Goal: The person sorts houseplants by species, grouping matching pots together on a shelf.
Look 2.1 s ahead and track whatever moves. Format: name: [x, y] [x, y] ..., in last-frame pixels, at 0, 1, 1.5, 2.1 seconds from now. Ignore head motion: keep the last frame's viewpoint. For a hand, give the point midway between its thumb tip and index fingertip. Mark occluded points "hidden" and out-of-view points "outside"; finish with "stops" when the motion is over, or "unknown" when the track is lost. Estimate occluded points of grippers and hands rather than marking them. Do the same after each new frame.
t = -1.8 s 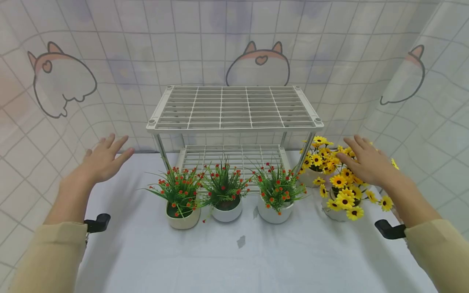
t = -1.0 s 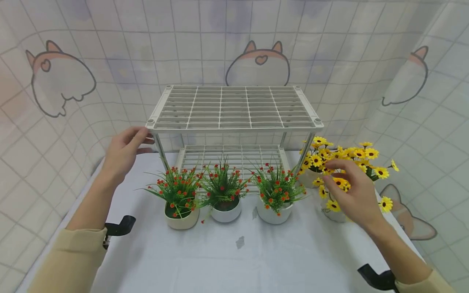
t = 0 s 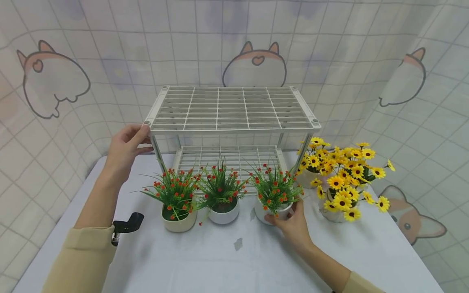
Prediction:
red-flowered plant in large white ribbed pot: [273, 199] [283, 183] [260, 111] [212, 78]
right hand: [276, 200] [281, 187] [260, 120] [215, 87]

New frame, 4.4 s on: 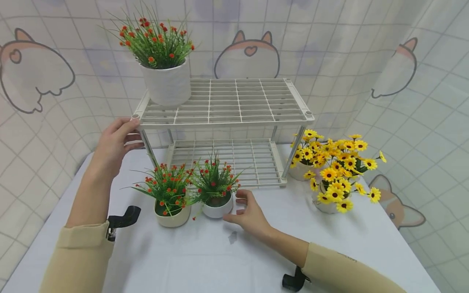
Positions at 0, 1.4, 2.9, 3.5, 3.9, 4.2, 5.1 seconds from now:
red-flowered plant in small white pot: [216, 195] [243, 160] [226, 68] stops
right hand: [230, 200] [244, 166] [237, 82] [223, 163] [193, 207] [184, 203] [186, 201]

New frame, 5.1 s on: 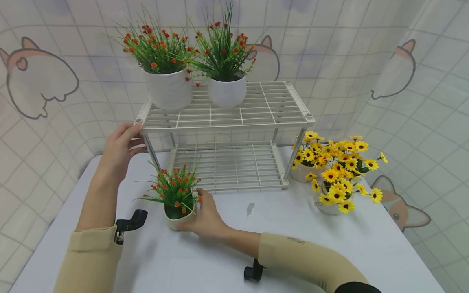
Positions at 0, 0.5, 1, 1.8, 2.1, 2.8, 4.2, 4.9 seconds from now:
red-flowered plant in cream Life pot: [178, 203] [184, 203] [189, 203] [245, 192] [274, 147] [287, 73] [277, 73] [277, 73]
right hand: [188, 203] [189, 202] [192, 204] [251, 189] [278, 153] [289, 80] [379, 159] [365, 202]

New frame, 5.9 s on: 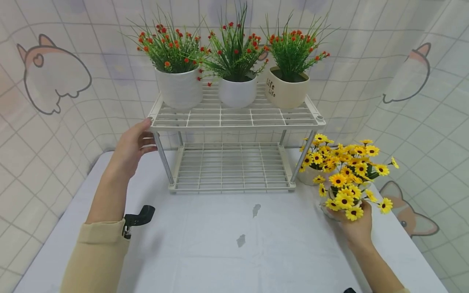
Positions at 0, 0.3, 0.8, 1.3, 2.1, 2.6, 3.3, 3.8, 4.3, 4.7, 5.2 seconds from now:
yellow daisies in round white pot: [344, 201] [331, 206] [285, 193] [238, 172] [194, 161] stops
right hand: [339, 200] [328, 204] [282, 195] [239, 178] [204, 167] [202, 169] [244, 194] [307, 181] [313, 172] [311, 168] [310, 166]

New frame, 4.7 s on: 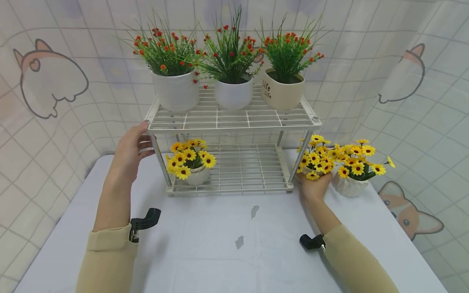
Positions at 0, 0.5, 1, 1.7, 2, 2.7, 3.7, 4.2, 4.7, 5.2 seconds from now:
yellow daisies in small white pot: [314, 163] [316, 164] [319, 170] [305, 186] [282, 184] [240, 164] [231, 161] stops
right hand: [308, 169] [308, 167] [316, 171] [298, 186] [277, 186] [238, 170] [231, 166] [248, 174] [297, 179] [344, 183]

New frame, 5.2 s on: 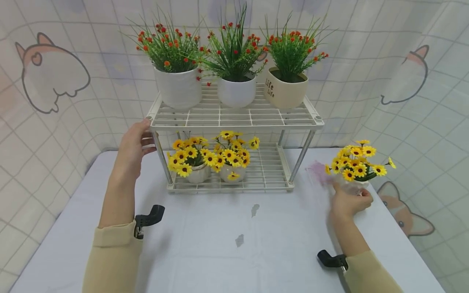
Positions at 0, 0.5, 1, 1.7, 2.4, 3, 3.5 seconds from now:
yellow daisies in white faceted pot: [355, 172] [355, 170] [354, 172] [332, 176] [281, 170] [267, 159] [266, 158]
right hand: [344, 183] [348, 178] [347, 179] [325, 184] [280, 178] [268, 166] [269, 163]

